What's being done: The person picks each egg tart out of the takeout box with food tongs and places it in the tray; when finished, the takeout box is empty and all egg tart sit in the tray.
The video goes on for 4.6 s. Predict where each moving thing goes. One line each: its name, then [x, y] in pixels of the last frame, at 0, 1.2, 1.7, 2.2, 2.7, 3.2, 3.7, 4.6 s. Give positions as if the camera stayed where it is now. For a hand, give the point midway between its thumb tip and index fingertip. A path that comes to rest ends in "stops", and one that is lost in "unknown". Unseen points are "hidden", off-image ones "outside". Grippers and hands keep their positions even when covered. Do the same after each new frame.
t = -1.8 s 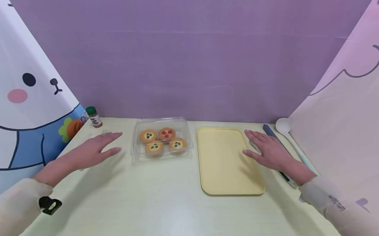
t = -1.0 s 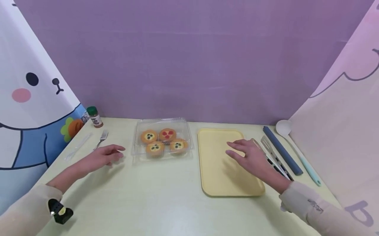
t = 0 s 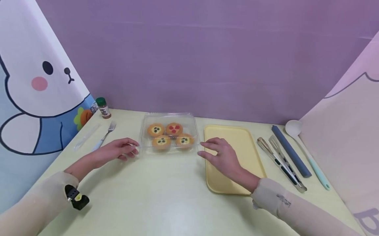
right hand: [199, 149] [175, 153] [160, 151] [151, 150] [146, 149] [146, 147] [146, 146] [146, 127]

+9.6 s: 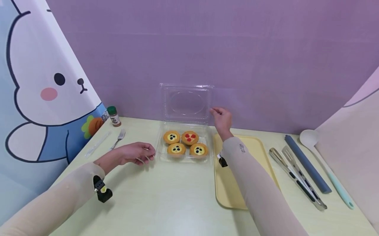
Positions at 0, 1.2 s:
right hand: [210, 109] [222, 112]

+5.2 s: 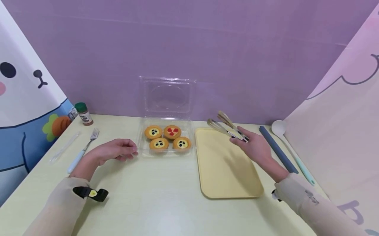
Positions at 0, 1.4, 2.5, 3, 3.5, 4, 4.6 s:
metal food tongs: [233, 130] [182, 127] [171, 130] [170, 131] stops
right hand: [234, 132] [183, 130] [172, 131] [171, 131] [169, 134] [170, 138] [171, 134]

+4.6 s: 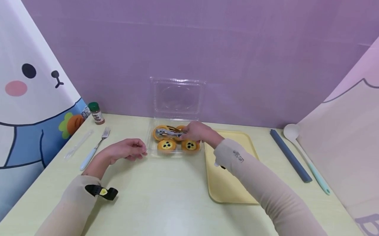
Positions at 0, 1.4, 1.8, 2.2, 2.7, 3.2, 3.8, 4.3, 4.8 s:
metal food tongs: [176, 132] [178, 131] [176, 132] [178, 132] [181, 129] [185, 127] [193, 125] [215, 124] [234, 135]
egg tart with dark berries: [162, 133] [162, 133] [161, 134] [161, 133] [164, 128] [168, 124] [175, 118] [196, 114] [216, 125]
right hand: [179, 135] [180, 134] [178, 135] [177, 134] [182, 133] [188, 132] [197, 130] [220, 131] [238, 142]

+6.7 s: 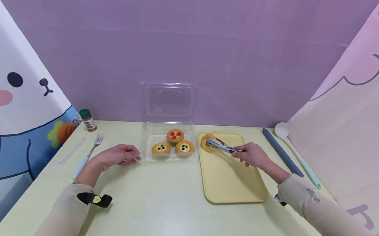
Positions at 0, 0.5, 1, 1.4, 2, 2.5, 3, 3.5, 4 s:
metal food tongs: [225, 147] [225, 147] [228, 144] [229, 142] [229, 143] [229, 143] [228, 139] [212, 132] [196, 132]
right hand: [231, 152] [232, 152] [233, 148] [235, 147] [234, 147] [235, 147] [234, 143] [215, 137] [198, 135]

